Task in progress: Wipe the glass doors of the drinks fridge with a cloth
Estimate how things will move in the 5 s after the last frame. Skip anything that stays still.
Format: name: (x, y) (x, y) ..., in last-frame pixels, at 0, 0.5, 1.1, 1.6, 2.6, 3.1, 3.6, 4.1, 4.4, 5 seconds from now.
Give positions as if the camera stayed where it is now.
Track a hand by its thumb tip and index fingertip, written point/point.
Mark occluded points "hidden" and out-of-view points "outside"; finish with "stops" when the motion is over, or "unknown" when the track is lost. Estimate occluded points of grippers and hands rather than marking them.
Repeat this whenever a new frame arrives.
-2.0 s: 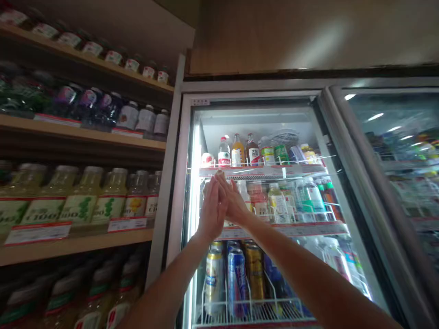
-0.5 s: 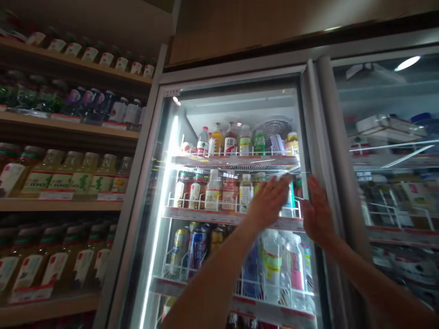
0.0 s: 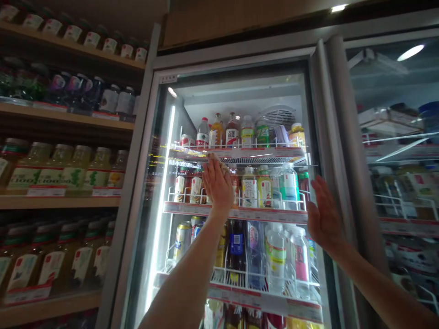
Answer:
small whitish cloth: (212, 161) (244, 181) (145, 190) (226, 178) (244, 187) (247, 238) (184, 204) (170, 207) (185, 190) (224, 143)
left hand: (240, 178)/(233, 163) (233, 197)/(237, 181) (172, 197)/(166, 183) (226, 199)/(229, 184) (254, 225)/(260, 209) (229, 248)/(242, 240) (182, 224)/(188, 212) (165, 226)/(171, 215) (179, 207)/(186, 196) (227, 156)/(227, 143)
right hand: (310, 205)/(313, 182) (259, 199)/(259, 180) (266, 211)/(266, 191) (291, 214)/(296, 193) (316, 234)/(320, 211) (257, 234)/(255, 213) (224, 226)/(219, 206) (214, 221)/(207, 203) (223, 211)/(217, 192) (271, 173)/(274, 153)

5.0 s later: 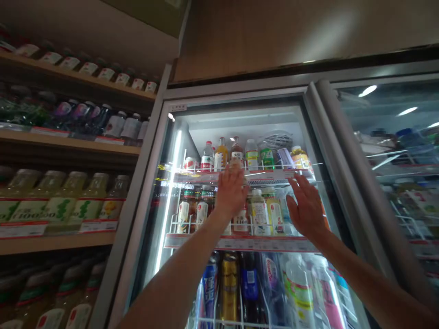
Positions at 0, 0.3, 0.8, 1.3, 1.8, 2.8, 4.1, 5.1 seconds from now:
small whitish cloth: (235, 166) (243, 160) (241, 174) (163, 177) (225, 175) (303, 215) (199, 223) (263, 285)
left hand: (240, 179)/(237, 166) (256, 178)/(257, 164) (241, 191)/(242, 176) (184, 187)/(181, 174) (224, 189)/(226, 177) (292, 238)/(304, 227) (194, 243)/(202, 226) (246, 298)/(259, 284)
right hand: (288, 196)/(289, 176) (295, 188)/(297, 168) (279, 189)/(276, 171) (258, 196)/(256, 179) (272, 194)/(272, 175) (322, 211)/(319, 187) (243, 253)/(235, 229) (296, 289)/(286, 261)

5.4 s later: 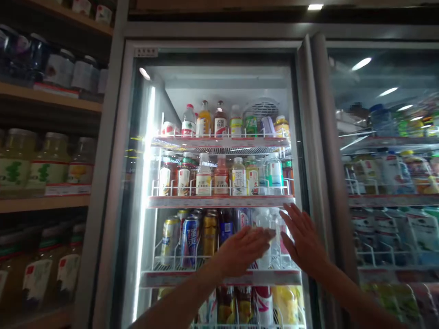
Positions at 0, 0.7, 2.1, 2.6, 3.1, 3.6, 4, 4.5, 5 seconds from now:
small whitish cloth: (270, 233) (286, 239) (185, 238) (172, 233) (142, 194) (154, 192) (235, 147) (213, 171) (223, 196)
left hand: (253, 236)/(265, 225) (273, 248)/(287, 239) (170, 261)/(182, 252) (156, 242)/(167, 234) (146, 224)/(152, 209) (159, 216)/(147, 192) (157, 197)/(146, 177) (158, 197)/(146, 177) (175, 211)/(163, 190)
right hand: (284, 230)/(282, 210) (300, 241)/(301, 219) (218, 237)/(211, 217) (206, 229)/(196, 211) (210, 221)/(201, 202) (144, 203)/(150, 187) (222, 153)/(229, 139) (219, 182)/(220, 166) (233, 206)/(231, 189)

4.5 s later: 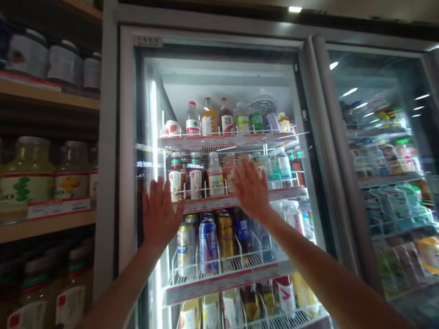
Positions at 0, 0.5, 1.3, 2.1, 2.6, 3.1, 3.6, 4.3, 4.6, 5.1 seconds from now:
small whitish cloth: (240, 167) (251, 192) (301, 216) (277, 234) (263, 245) (284, 243) (227, 220) (169, 221) (145, 224) (159, 155)
left hand: (184, 201)/(168, 180) (204, 214)/(191, 192) (203, 245)/(197, 225) unknown
right hand: (248, 178)/(247, 162) (262, 201)/(259, 184) (281, 227)/(288, 209) unknown

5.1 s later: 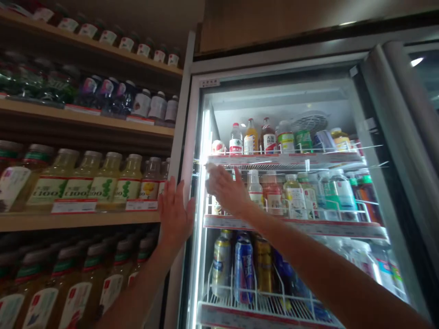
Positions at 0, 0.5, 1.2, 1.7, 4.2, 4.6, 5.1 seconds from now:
small whitish cloth: (211, 172) (298, 149) (390, 181) (297, 207) outside (346, 297) (245, 310)
left hand: (192, 200)/(183, 182) (229, 190)/(218, 173) (249, 206)/(238, 185) (256, 230)/(250, 207) outside/(243, 310) outside/(232, 304) (218, 313)/(213, 285)
right hand: (218, 188)/(208, 178) (284, 171)/(280, 157) (357, 190)/(364, 170) (306, 222)/(308, 200) outside (333, 326)/(338, 297) (257, 310)/(241, 289)

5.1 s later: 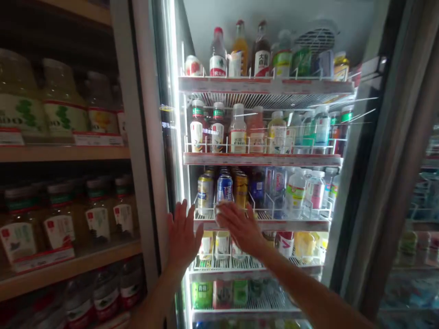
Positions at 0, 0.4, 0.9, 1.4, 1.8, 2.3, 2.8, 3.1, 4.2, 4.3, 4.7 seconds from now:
small whitish cloth: (222, 216) (213, 181) (166, 196) (212, 104) (277, 120) (312, 131) (356, 98) (358, 87) (313, 39) (271, 40) (219, 51)
left hand: (199, 221)/(194, 203) (182, 214)/(177, 195) (157, 202)/(145, 183) (171, 163)/(154, 139) (207, 147)/(192, 126) (211, 147)/(195, 125) (217, 121)/(200, 100) (215, 124)/(198, 104) (200, 100)/(187, 79) (194, 95)/(180, 74) (183, 89)/(166, 68)
right hand: (231, 215)/(219, 204) (218, 203)/(207, 191) (182, 201)/(168, 195) (209, 141)/(200, 123) (272, 143)/(277, 118) (309, 145)/(311, 125) (332, 116)/(343, 94) (332, 101)/(338, 83) (287, 61)/(292, 37) (265, 65)/(266, 42) (223, 73)/(219, 53)

